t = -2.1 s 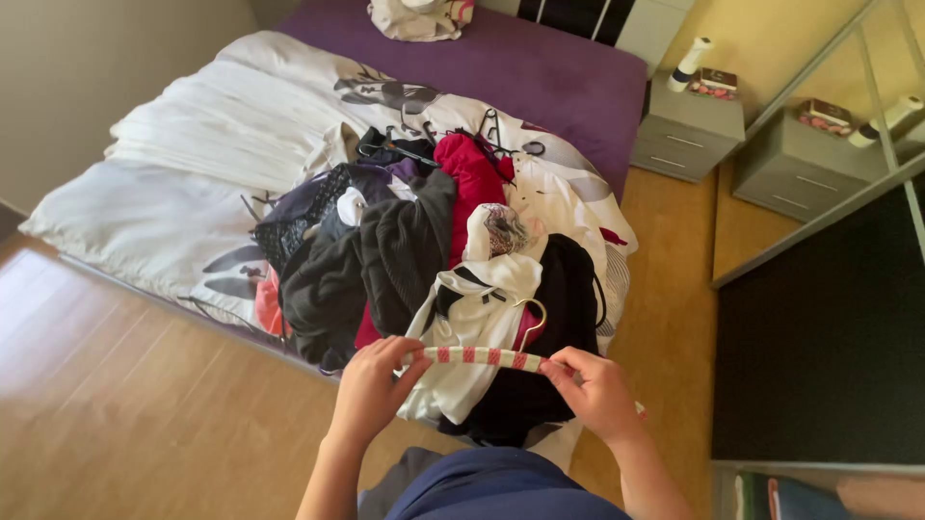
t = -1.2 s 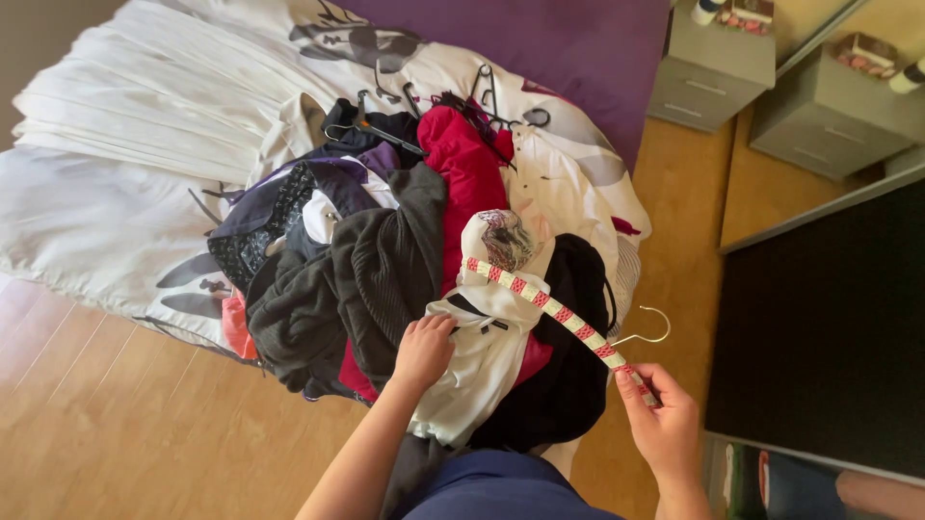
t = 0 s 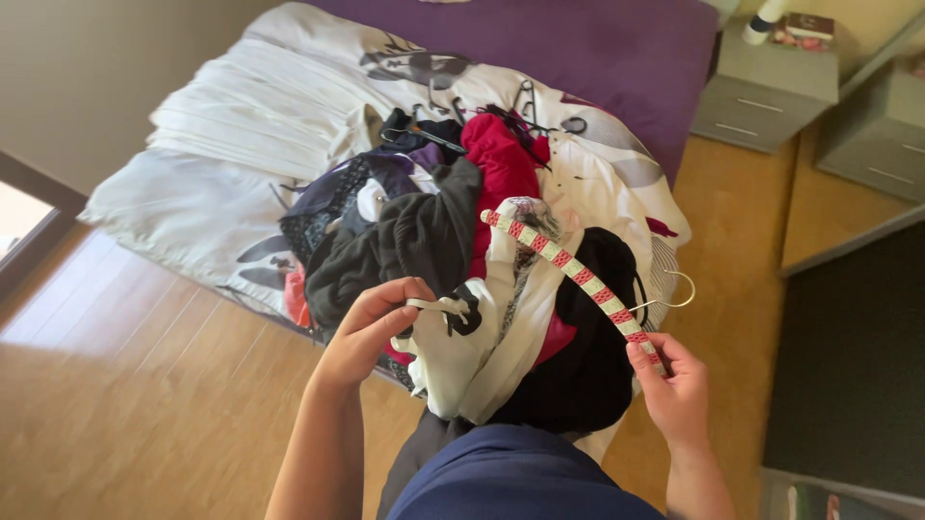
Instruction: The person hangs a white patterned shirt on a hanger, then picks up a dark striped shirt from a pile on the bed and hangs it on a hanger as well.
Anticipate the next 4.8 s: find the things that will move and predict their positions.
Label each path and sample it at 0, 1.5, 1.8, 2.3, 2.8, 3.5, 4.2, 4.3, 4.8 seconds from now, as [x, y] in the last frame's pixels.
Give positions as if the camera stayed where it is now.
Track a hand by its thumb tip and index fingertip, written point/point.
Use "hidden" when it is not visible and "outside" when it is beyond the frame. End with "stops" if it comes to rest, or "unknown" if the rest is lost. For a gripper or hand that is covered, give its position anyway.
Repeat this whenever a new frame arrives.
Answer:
red and white striped padded hanger: [582, 276] [467, 342] [492, 347] [513, 343] [585, 337] [429, 389] [362, 405] [326, 426] [285, 449]
white blouse with black trim: [455, 354] [387, 455] [390, 459] [410, 454] [431, 437] [377, 439] [321, 454] [311, 458] [268, 483]
left hand: [416, 304]/[425, 326] [385, 405]/[384, 384] [385, 434]/[400, 424] [383, 435]/[384, 413] [319, 378]/[311, 362] [272, 360]/[275, 343] [226, 418]/[209, 390] [213, 415]/[207, 401] [200, 441]/[206, 437]
right hand: [632, 345]/[630, 349] [462, 423]/[481, 416] [440, 425]/[444, 384] [482, 409]/[480, 399] [546, 412]/[540, 407] [488, 438]/[486, 418] [399, 443]/[405, 432] [390, 449]/[394, 437] [348, 464]/[348, 462]

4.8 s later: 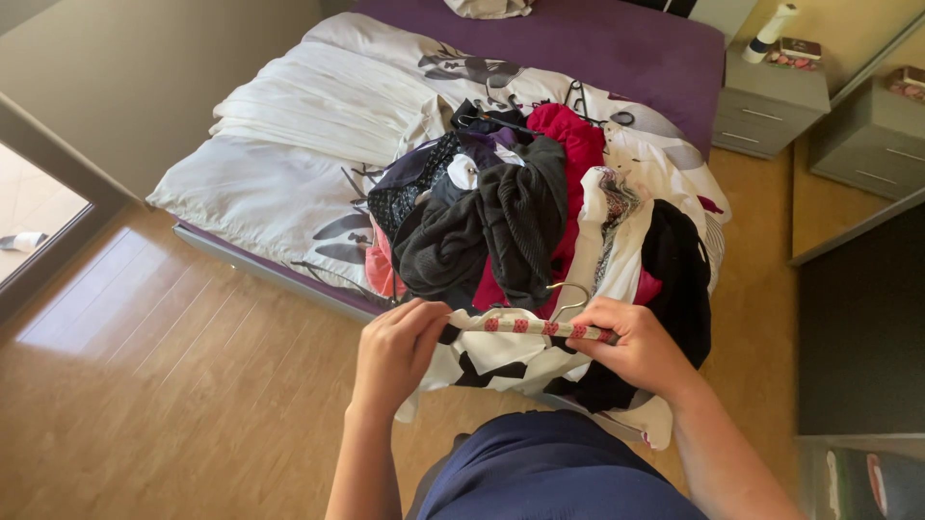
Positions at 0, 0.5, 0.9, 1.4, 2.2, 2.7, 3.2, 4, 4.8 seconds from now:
red and white striped padded hanger: [517, 326] [534, 351] [619, 367] [626, 314] [638, 305] [695, 331] [700, 317] [702, 328] [554, 269]
white blouse with black trim: [499, 361] [513, 384] [578, 370] [636, 347] [664, 342] [707, 367] [701, 368] [725, 364] [607, 279]
left hand: [448, 318]/[451, 315] [485, 351]/[469, 342] [567, 361]/[550, 351] [583, 326]/[563, 328] [624, 328]/[607, 331] [655, 338]/[645, 342] [599, 354]/[589, 331] [670, 348]/[655, 332] [527, 270]/[516, 267]
right hand: [568, 343]/[568, 341] [603, 325]/[590, 329] [648, 341]/[677, 336] [710, 304]/[712, 301] [726, 320]/[718, 314] [745, 331]/[733, 312] [773, 317]/[767, 309] [769, 319]/[765, 310] [657, 225]/[646, 226]

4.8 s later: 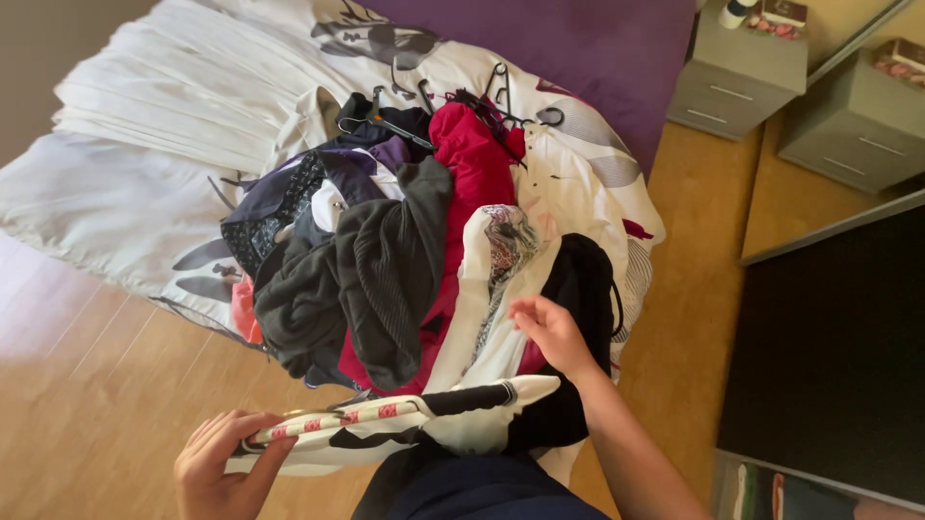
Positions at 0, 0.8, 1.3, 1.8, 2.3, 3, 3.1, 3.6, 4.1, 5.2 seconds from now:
red and white striped padded hanger: [340, 419] [341, 328] [352, 319] [367, 379] outside outside outside outside outside outside
white blouse with black trim: [412, 426] [418, 328] [429, 318] [457, 378] outside outside outside outside outside outside
white shirt with graphic print: [499, 282] [499, 282] [426, 308] [417, 330] [447, 483] outside outside outside outside outside
left hand: [293, 430]/[277, 427] [303, 313]/[292, 307] [315, 308]/[301, 307] [319, 384]/[304, 387] outside outside outside outside outside outside
right hand: [517, 314]/[509, 310] [432, 284]/[427, 287] [474, 262]/[478, 243] [483, 305]/[492, 312] [493, 477]/[478, 471] outside outside outside outside [382, 508]/[399, 503]

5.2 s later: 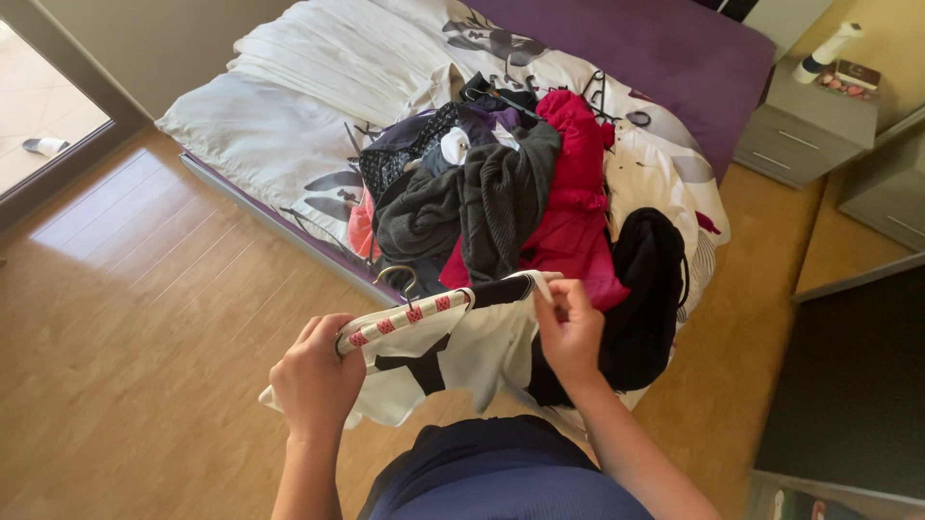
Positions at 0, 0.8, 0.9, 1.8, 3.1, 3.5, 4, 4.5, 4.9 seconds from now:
red and white striped padded hanger: [412, 315] [441, 337] [445, 353] [440, 376] [434, 368] [467, 328] [536, 191] [544, 152] [537, 158]
white blouse with black trim: [434, 361] [466, 353] [479, 362] [446, 412] [432, 399] [470, 375] [530, 266] [524, 248] [504, 228]
white shirt with graphic print: [520, 325] [521, 363] [519, 379] [408, 359] [557, 385] [566, 328] [715, 286] [720, 271] [723, 261]
left hand: [343, 355]/[353, 327] [396, 368]/[394, 356] [415, 401]/[401, 375] [332, 359]/[338, 335] [353, 355]/[359, 353] [385, 306]/[387, 303] [476, 157]/[440, 170] [519, 138]/[497, 128] [512, 185]/[502, 159]
right hand: [537, 291]/[545, 297] [528, 319]/[523, 301] [534, 325]/[531, 310] [561, 357]/[550, 347] [568, 377]/[563, 371] [635, 317]/[634, 315] [817, 247]/[813, 247] [841, 242]/[841, 243] [823, 245]/[816, 251]

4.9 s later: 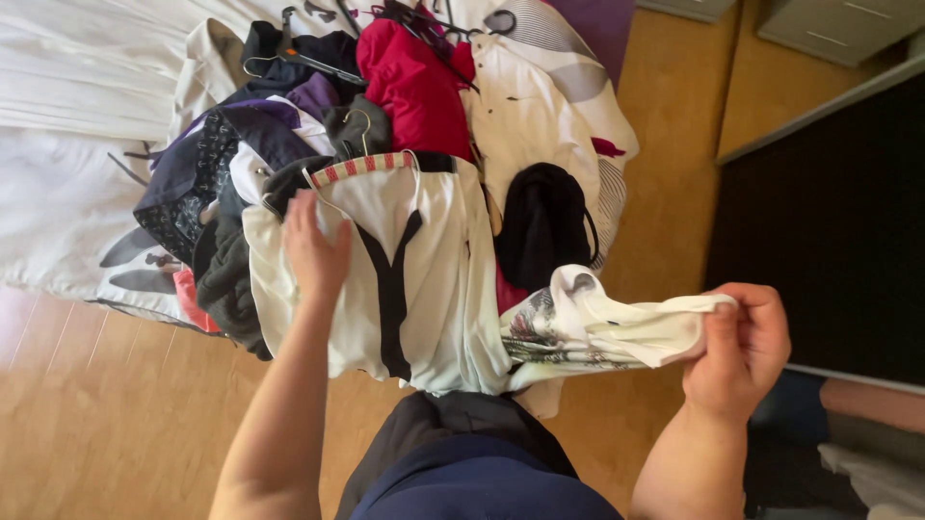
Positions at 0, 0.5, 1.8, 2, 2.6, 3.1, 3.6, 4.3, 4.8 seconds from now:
white shirt with graphic print: [607, 329] outside [355, 351] [362, 346] [361, 320] [359, 297] [361, 265] [370, 229] [374, 193]
left hand: [342, 222]/[313, 193] [483, 423]/[483, 422] [252, 363]/[262, 369] [281, 343]/[297, 369] [321, 312]/[315, 298] [313, 320]/[313, 295] [298, 254]/[301, 236] [285, 207]/[284, 186] [317, 116]/[307, 126]
right hand: [726, 303]/[718, 302] outside [405, 305]/[399, 292] [390, 293]/[390, 290] [376, 249]/[371, 248] [419, 212]/[411, 216] [437, 208]/[426, 192] [442, 158]/[437, 150] [435, 113]/[440, 102]

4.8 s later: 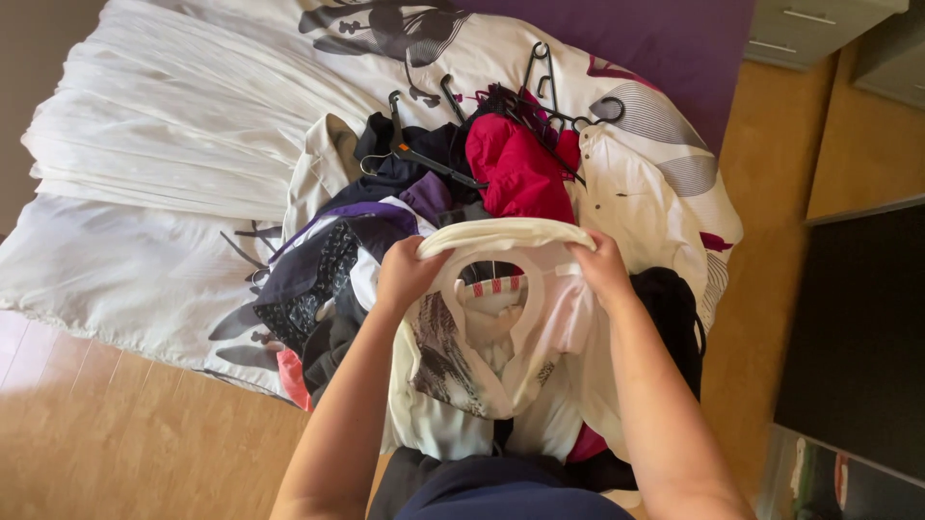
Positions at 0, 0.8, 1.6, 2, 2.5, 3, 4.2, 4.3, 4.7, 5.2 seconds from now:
red and white striped padded hanger: [493, 286] [502, 289] [536, 392] outside outside outside outside outside outside outside
white blouse with black trim: [462, 428] [462, 428] [480, 448] [516, 478] outside outside outside outside outside outside
white shirt with graphic print: [499, 325] [507, 314] [486, 392] outside outside outside outside outside outside outside
left hand: [451, 252]/[435, 254] [490, 225]/[481, 238] [426, 393]/[428, 387] [380, 519]/[381, 490] outside outside outside outside outside outside
right hand: [561, 241]/[566, 228] [500, 296]/[502, 281] [552, 393]/[553, 386] outside/[578, 513] outside outside outside outside outside outside

